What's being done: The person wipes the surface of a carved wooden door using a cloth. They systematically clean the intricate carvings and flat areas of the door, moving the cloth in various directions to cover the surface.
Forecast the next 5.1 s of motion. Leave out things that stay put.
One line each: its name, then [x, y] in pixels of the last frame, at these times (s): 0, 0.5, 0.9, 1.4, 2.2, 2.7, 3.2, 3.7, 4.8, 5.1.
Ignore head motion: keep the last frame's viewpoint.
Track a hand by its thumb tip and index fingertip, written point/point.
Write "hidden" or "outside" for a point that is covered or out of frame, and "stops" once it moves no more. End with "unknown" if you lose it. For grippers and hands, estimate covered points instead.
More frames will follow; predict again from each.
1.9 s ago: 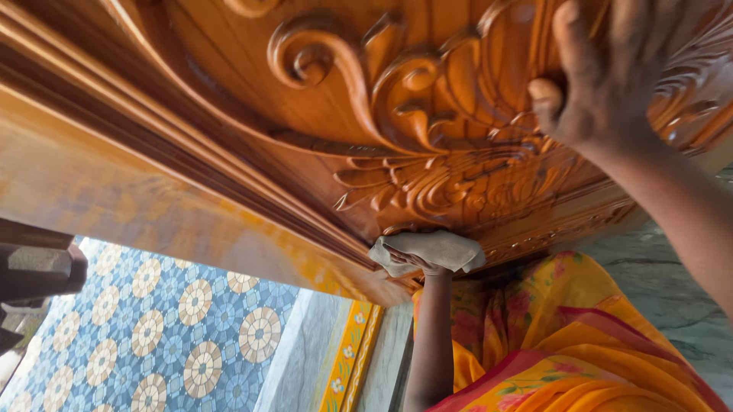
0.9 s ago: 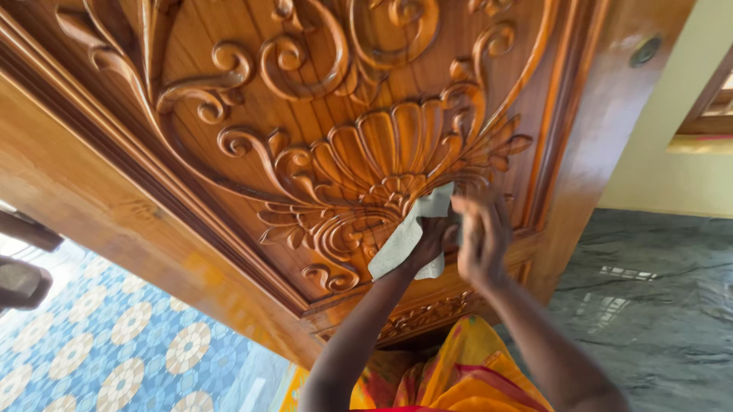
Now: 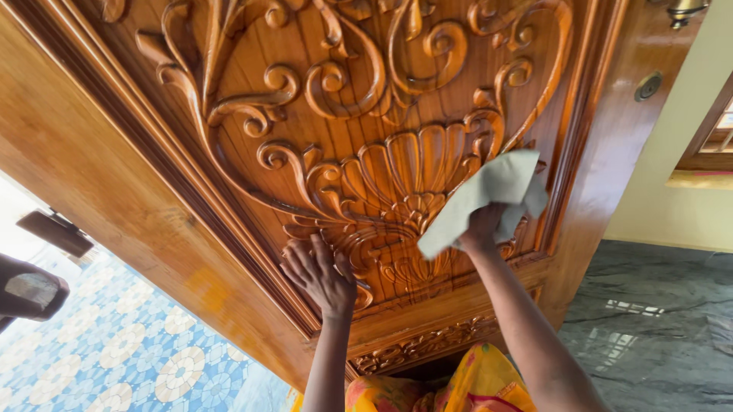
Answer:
grey-green cloth: [483, 198] [378, 219] [453, 206] [494, 252] [574, 189] [620, 100] [643, 93] [585, 115] [383, 210] [383, 204]
left hand: [341, 253]/[317, 234] [341, 257]/[313, 238] [339, 254]/[312, 238] [341, 251]/[312, 234] [333, 249]/[307, 230] [335, 250]/[308, 230] [335, 255]/[304, 236] [338, 251]/[313, 232] [392, 234]/[380, 205] [388, 203]/[357, 175]
right hand: [460, 194]/[478, 172] [360, 230]/[363, 195] [432, 207]/[446, 188] [472, 241]/[479, 229] [552, 179]/[569, 161] [587, 101]/[611, 80] [633, 86]/[645, 76] [560, 128]/[581, 83] [379, 215]/[353, 180] [399, 190]/[381, 163]

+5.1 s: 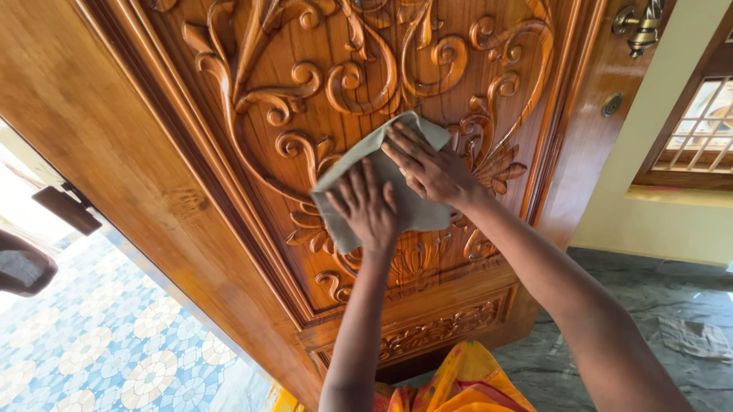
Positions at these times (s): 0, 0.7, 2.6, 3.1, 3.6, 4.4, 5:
grey-green cloth: [384, 183] [334, 206] [309, 359] [343, 333] [378, 284] [453, 221] [501, 166]
left hand: [387, 184]/[360, 159] [364, 188]/[325, 180] [247, 346]/[224, 359] [307, 322]/[282, 323] [400, 278]/[382, 266] [451, 221]/[461, 193] [353, 231]/[328, 215]
right hand: [399, 169]/[384, 144] [429, 147]/[439, 110] unknown

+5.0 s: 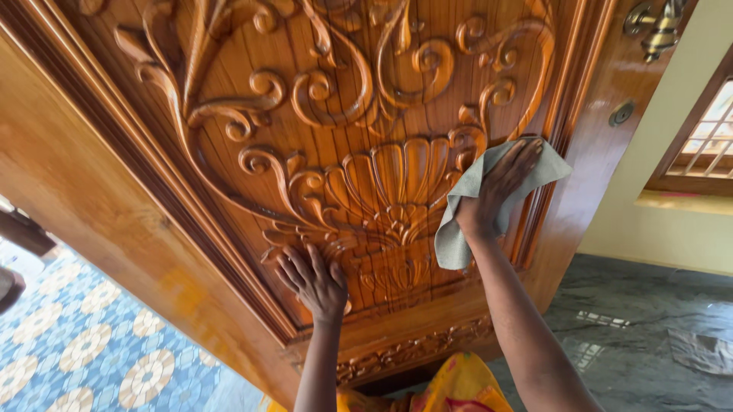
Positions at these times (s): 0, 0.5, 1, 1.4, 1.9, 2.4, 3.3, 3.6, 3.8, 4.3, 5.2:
grey-green cloth: [497, 195] [518, 199] [569, 142] [563, 170] [527, 241] [514, 258] [443, 308] [444, 312] [447, 323] [453, 333] [370, 243]
left hand: [334, 259]/[307, 242] [332, 259]/[308, 241] [333, 258]/[306, 241] [332, 252]/[303, 235] [338, 252]/[310, 235] [519, 271]/[496, 245] [437, 310]/[429, 302] [440, 318]/[433, 312] [437, 318]/[425, 312] [416, 334]/[410, 320] [304, 223]/[302, 214]
right hand: [466, 165]/[524, 147] [500, 179]/[518, 147] [537, 147]/[547, 95] [532, 181]/[540, 134] [522, 225]/[525, 207] [539, 240]/[534, 216] [454, 284]/[451, 280] [457, 282]/[452, 284] [461, 282]/[456, 284] [474, 285]/[467, 285] [433, 188]/[430, 183]

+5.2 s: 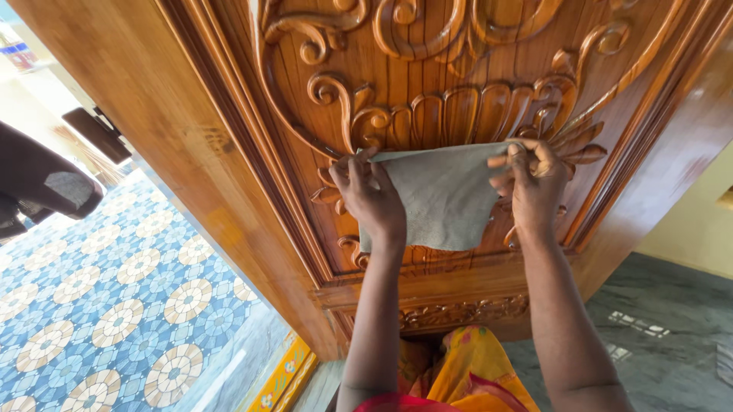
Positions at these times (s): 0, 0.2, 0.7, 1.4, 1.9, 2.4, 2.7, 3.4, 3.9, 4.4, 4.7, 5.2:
grey-green cloth: [435, 195] [447, 184] [445, 147] [456, 144] [457, 193] [421, 208] [378, 198] [401, 194] [494, 180] [585, 162] [583, 163] [514, 170]
left hand: [374, 163]/[373, 153] [399, 165]/[384, 161] [437, 139]/[413, 103] [446, 154]/[417, 127] [450, 197]/[425, 175] [418, 208]/[393, 185] [370, 201]/[340, 177] [403, 189]/[364, 169] [491, 178]/[472, 149] [601, 162]/[591, 138] [590, 172]/[592, 147] [513, 170]/[518, 136]
right hand: [514, 147]/[509, 144] [514, 156]/[521, 142] [452, 140]/[487, 98] [459, 150]/[494, 110] [461, 197]/[490, 165] [429, 213]/[453, 178] [388, 210]/[407, 162] [416, 195]/[442, 160] [505, 179]/[542, 153] [639, 162]/[678, 148] [603, 173]/[609, 160] [518, 167]/[565, 139]

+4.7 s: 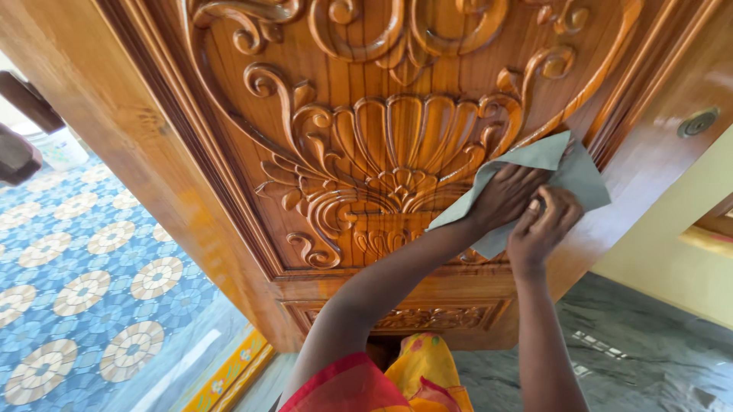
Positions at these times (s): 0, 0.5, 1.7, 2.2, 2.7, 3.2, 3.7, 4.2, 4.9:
grey-green cloth: [529, 189] [453, 191] [289, 197] [415, 185] [534, 141] [558, 148] [462, 158] [376, 153] [312, 185]
left hand: [539, 197]/[544, 172] [454, 190]/[461, 156] [277, 184]/[246, 155] [417, 174]/[397, 128] [577, 129]/[597, 68] [602, 152]/[651, 88] [488, 154]/[522, 107] [370, 144]/[369, 90] [293, 193]/[264, 160]
right hand: [541, 203]/[550, 189] [455, 189]/[504, 165] [297, 205]/[294, 166] [423, 194]/[440, 148] [590, 172]/[656, 141] [632, 189]/[643, 164] [483, 161]/[529, 136] [379, 143]/[431, 107] [310, 193]/[323, 149]

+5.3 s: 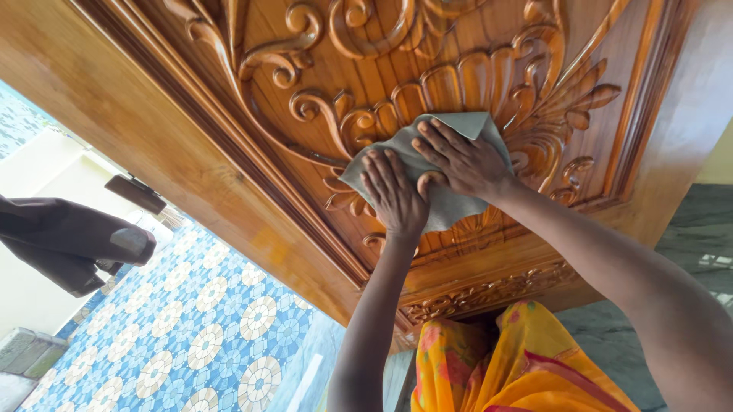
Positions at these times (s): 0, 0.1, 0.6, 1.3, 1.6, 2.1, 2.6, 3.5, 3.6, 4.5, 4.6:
grey-green cloth: [426, 172] [446, 165] [583, 85] [626, 75] [621, 105] [625, 149] [598, 169] [438, 151] [415, 156] [367, 170] [369, 167]
left hand: [428, 172]/[383, 150] [449, 164]/[409, 135] [601, 85]/[591, 18] [659, 60]/outside [650, 95]/[689, 41] [638, 141]/[695, 106] [611, 169]/[652, 136] [411, 155]/[388, 124] [378, 171]/[350, 146] [367, 199]/[337, 184] [366, 192]/[336, 178]
right hand: [426, 178]/[417, 139] [446, 171]/[439, 130] [581, 77]/[613, 20] [639, 64]/[694, 16] [642, 96]/[689, 56] [639, 145]/[690, 110] [621, 168]/[658, 144] [422, 154]/[444, 101] [401, 160]/[416, 107] [358, 175]/[330, 163] [360, 171]/[334, 154]

